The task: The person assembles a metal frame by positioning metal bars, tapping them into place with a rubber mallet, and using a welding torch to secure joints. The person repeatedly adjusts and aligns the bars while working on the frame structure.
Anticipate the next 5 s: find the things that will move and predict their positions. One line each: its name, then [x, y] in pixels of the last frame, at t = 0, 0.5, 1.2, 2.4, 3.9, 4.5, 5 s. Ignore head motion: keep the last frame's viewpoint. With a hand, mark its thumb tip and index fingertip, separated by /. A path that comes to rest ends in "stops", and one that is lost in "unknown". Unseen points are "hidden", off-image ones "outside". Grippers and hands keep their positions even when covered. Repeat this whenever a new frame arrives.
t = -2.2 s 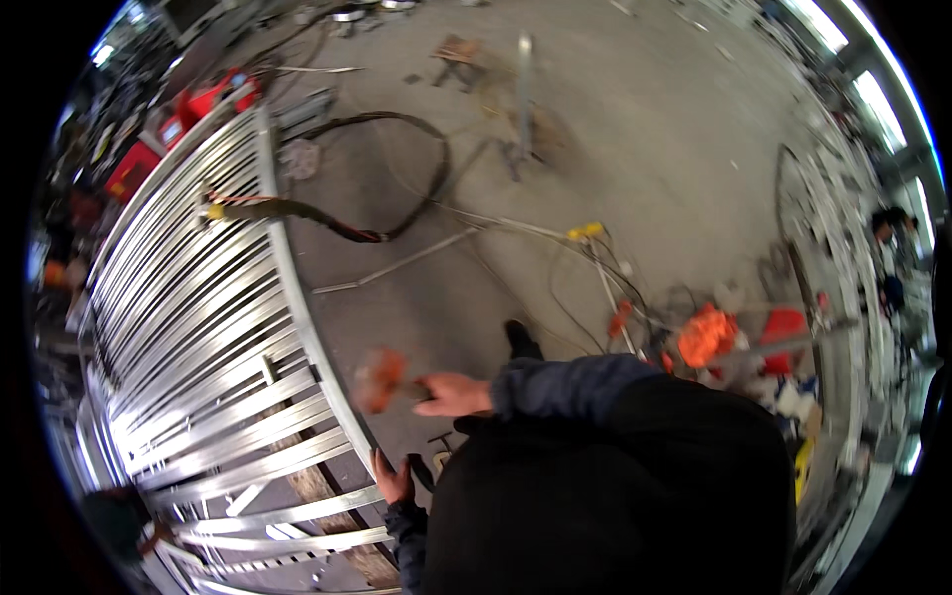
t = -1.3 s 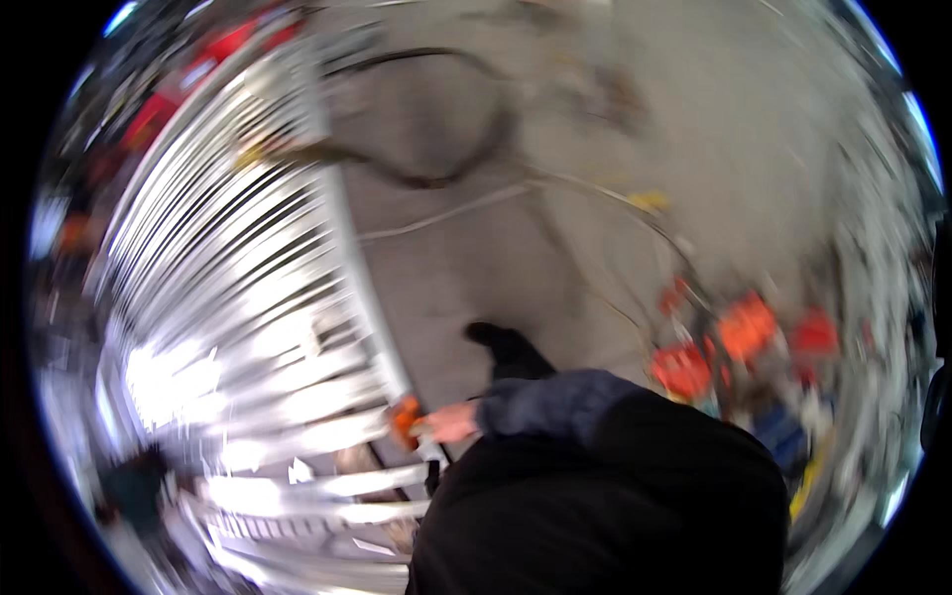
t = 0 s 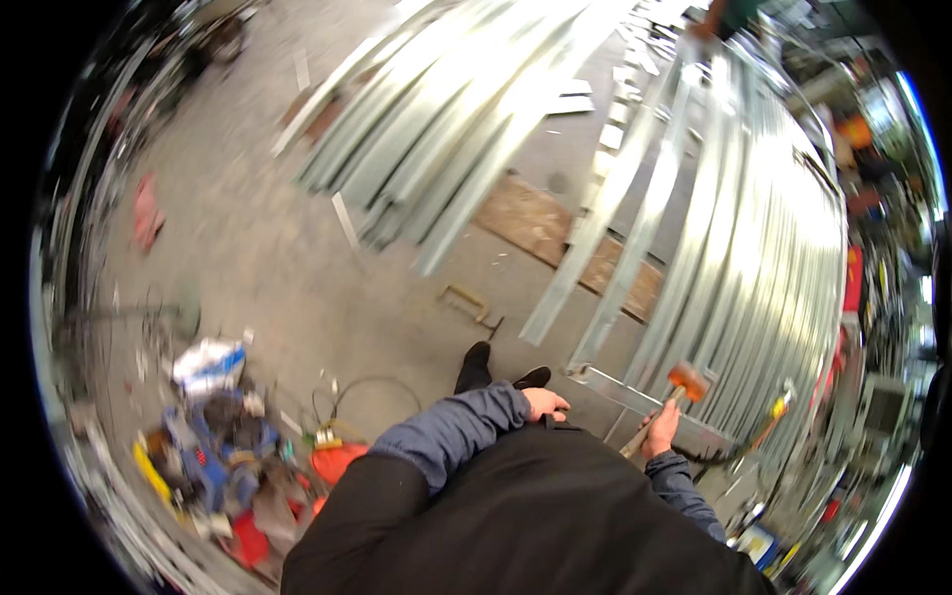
orange rubber mallet with wooden handle: [681, 390] [661, 381] [653, 387] [530, 455] hidden [704, 551] [755, 544]
left hand: [563, 420]/[568, 407] [453, 475]/[441, 468] [455, 529]/[451, 524] [334, 427]/[331, 418] [707, 464]/[708, 463] [748, 479]/[763, 469] [736, 471]/[741, 457]
right hand: [670, 398]/[661, 401] [654, 381]/[649, 388] [658, 379]/[650, 387] [526, 456]/[519, 463] [557, 552]/[537, 551] [705, 553]/[694, 552] [759, 538]/[757, 539]

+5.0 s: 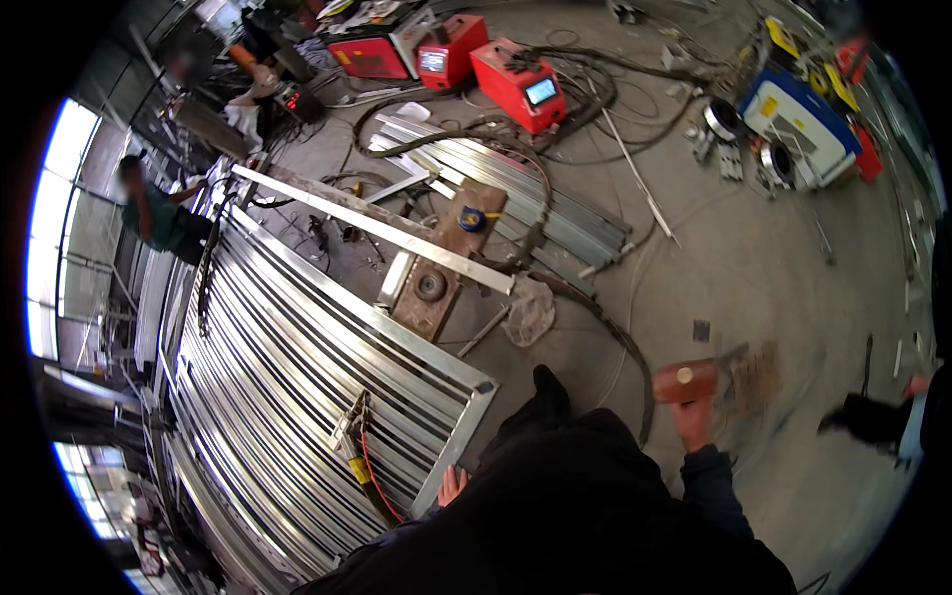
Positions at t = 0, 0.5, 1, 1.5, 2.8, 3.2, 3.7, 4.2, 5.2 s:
orange rubber mallet with wooden handle: [687, 393] [603, 234] [610, 188] [562, 232] outside [442, 586] [363, 573] [343, 585] [355, 590]
left hand: [475, 481]/[462, 463] [511, 476]/[499, 471] [572, 487]/[563, 490] [546, 471]/[542, 472] outside outside outside outside outside/[347, 590]
right hand: [669, 392]/[680, 377] [614, 245]/[614, 251] [599, 202]/[593, 191] [572, 244]/[560, 246] [493, 566]/[495, 542] [461, 568]/[449, 571] [363, 585]/[360, 583] outside/[360, 593] outside/[371, 594]

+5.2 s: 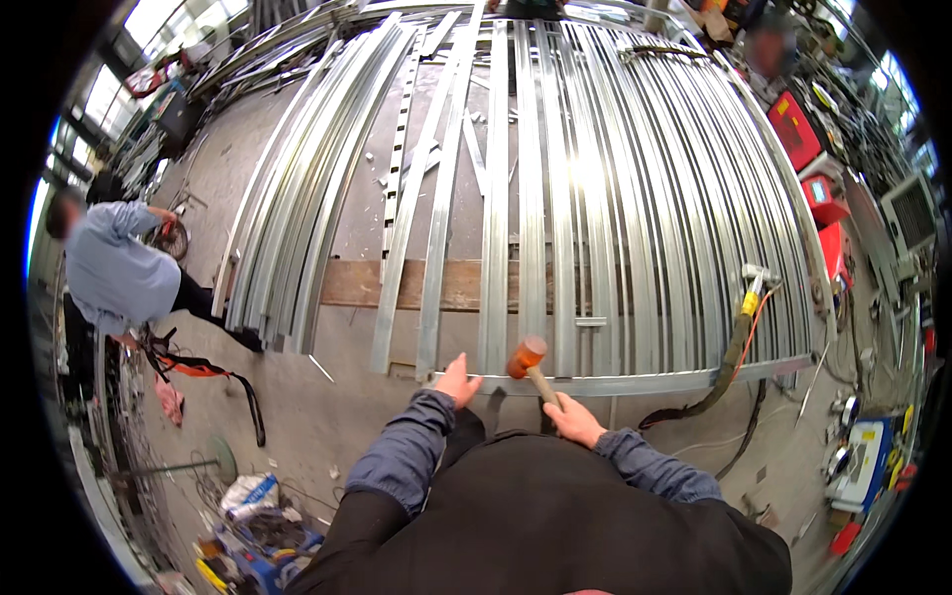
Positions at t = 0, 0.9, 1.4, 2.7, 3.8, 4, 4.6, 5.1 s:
orange rubber mallet with wooden handle: [534, 372] [513, 337] [529, 311] [604, 354] [653, 396] [595, 383] [619, 407] [601, 393]
left hand: [480, 377]/[459, 351] [461, 380]/[469, 364] [475, 367]/[470, 359] [487, 348]/[482, 364] [480, 338]/[471, 350] [475, 339]/[464, 344] [470, 343]/[462, 323] [449, 363]/[445, 340]
right hand: [547, 405]/[550, 396] [510, 383]/[503, 398] [525, 362]/[515, 373] [576, 398]/[561, 396] [615, 419]/[597, 410] [570, 416]/[557, 417] [569, 414]/[550, 416] [562, 413]/[549, 416]

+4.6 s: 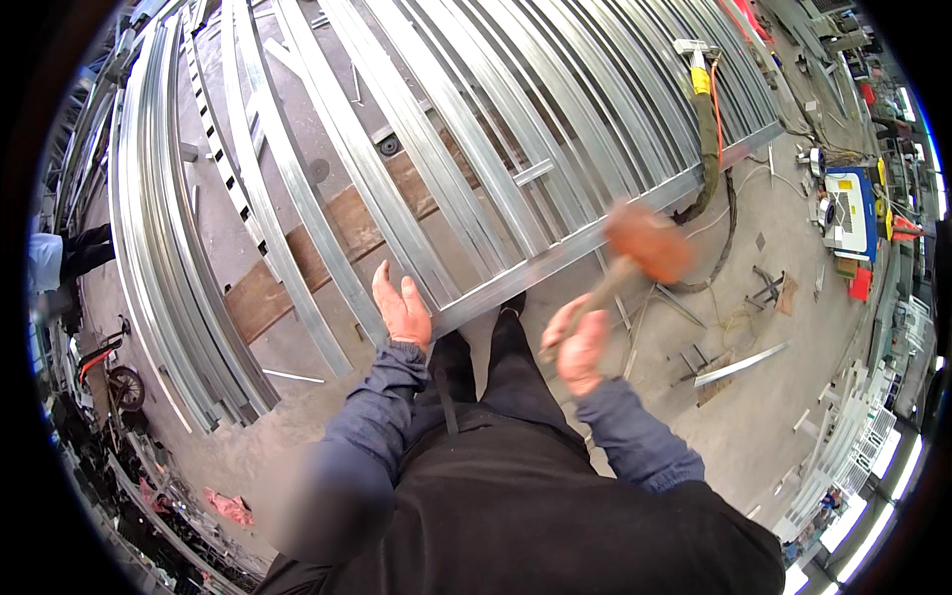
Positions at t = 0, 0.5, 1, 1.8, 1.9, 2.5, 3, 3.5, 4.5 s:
orange rubber mallet with wooden handle: [628, 266] [599, 261] [511, 282] [758, 277] [506, 285] [608, 213] [658, 210] [479, 296] [625, 121]
left hand: [407, 281]/[385, 264] [400, 315]/[381, 292] [389, 334]/[368, 307] [406, 338]/[384, 305] [411, 337]/[389, 304] [411, 326]/[385, 295] [408, 331]/[389, 297] [414, 315]/[390, 280] [509, 243]/[477, 229]
right hand: [573, 304]/[551, 315] [565, 310]/[550, 318] [564, 312]/[544, 327] [679, 296]/[635, 288] [559, 319]/[546, 331] [612, 274]/[582, 297] [637, 277]/[602, 291] [514, 328]/[520, 339] [608, 174]/[613, 159]

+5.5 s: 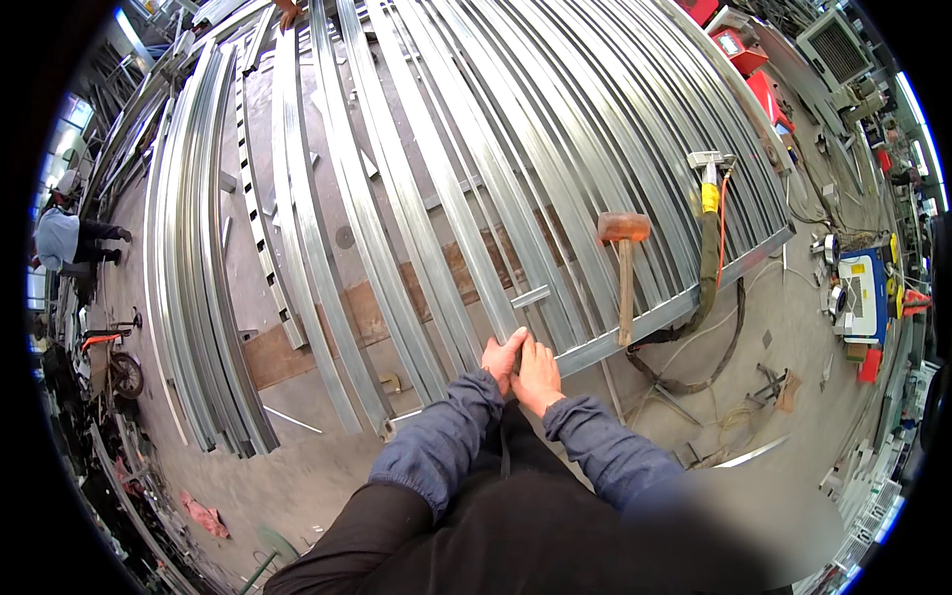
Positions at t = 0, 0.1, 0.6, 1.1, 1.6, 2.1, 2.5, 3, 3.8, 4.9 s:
short metal spacer piece: [531, 296] [531, 296] [531, 296] [531, 296] [531, 296] [531, 296] [531, 296] [531, 296] [519, 276] [516, 289]
long galvanized metal bar: [449, 190] [452, 189] [449, 189] [440, 190] [445, 192] [460, 194] [449, 201] [449, 208] [456, 219] [463, 230]
left hand: [521, 327]/[511, 336] [522, 328]/[510, 337] [522, 334]/[515, 334] [510, 339]/[509, 340] [516, 349]/[500, 338] [514, 384]/[485, 352] [511, 370]/[484, 349] [537, 365]/[488, 340] [529, 342]/[480, 343] [528, 338]/[485, 340]
right hand: [511, 371]/[529, 334] [510, 372]/[527, 336] [522, 372]/[530, 332] [507, 371]/[533, 327] [507, 365]/[530, 330] [502, 368]/[525, 331] [559, 394]/[571, 366] [550, 317]/[544, 289] [532, 281]/[521, 269] [527, 296]/[517, 286]

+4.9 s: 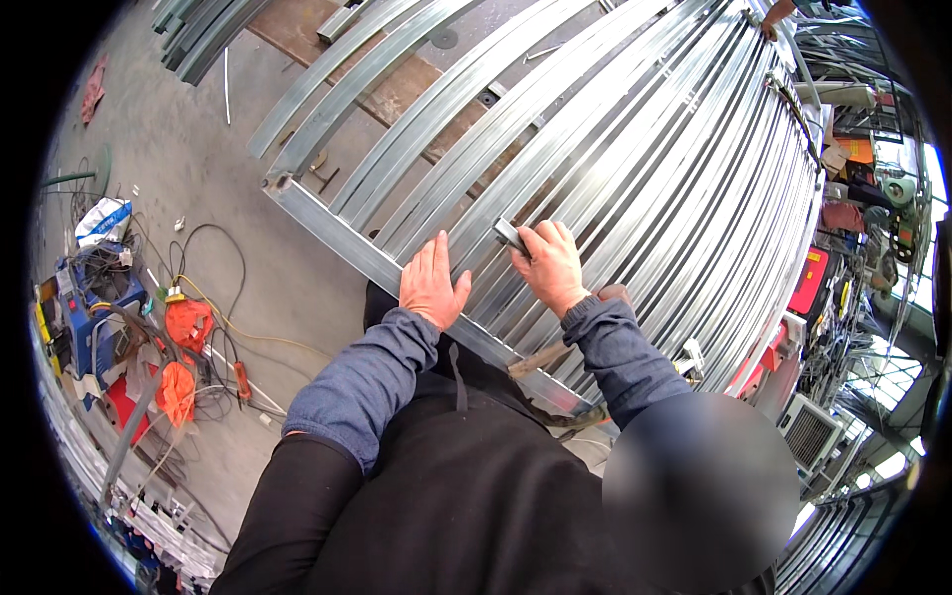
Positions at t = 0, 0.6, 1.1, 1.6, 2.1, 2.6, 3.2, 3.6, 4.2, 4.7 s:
long galvanized metal bar: [538, 150] [538, 150] [538, 150] [538, 150] [538, 150] [538, 150] [548, 141] [544, 144] [566, 120] [569, 112]
left hand: [466, 276]/[440, 231] [457, 285]/[446, 228] [453, 284]/[438, 228] [424, 277]/[432, 235] [419, 261]/[432, 234] [397, 264]/[415, 237] [399, 291]/[417, 248] [395, 290]/[416, 249] [392, 290]/[414, 248] [397, 296]/[416, 249]
right hand: [515, 252]/[521, 237] [507, 252]/[514, 237] [505, 251]/[511, 231] [510, 254]/[515, 228] [507, 251]/[513, 228] [563, 372]/[577, 362] [508, 363]/[517, 354] [446, 331]/[460, 313] [415, 339]/[444, 302] [422, 342]/[446, 302]

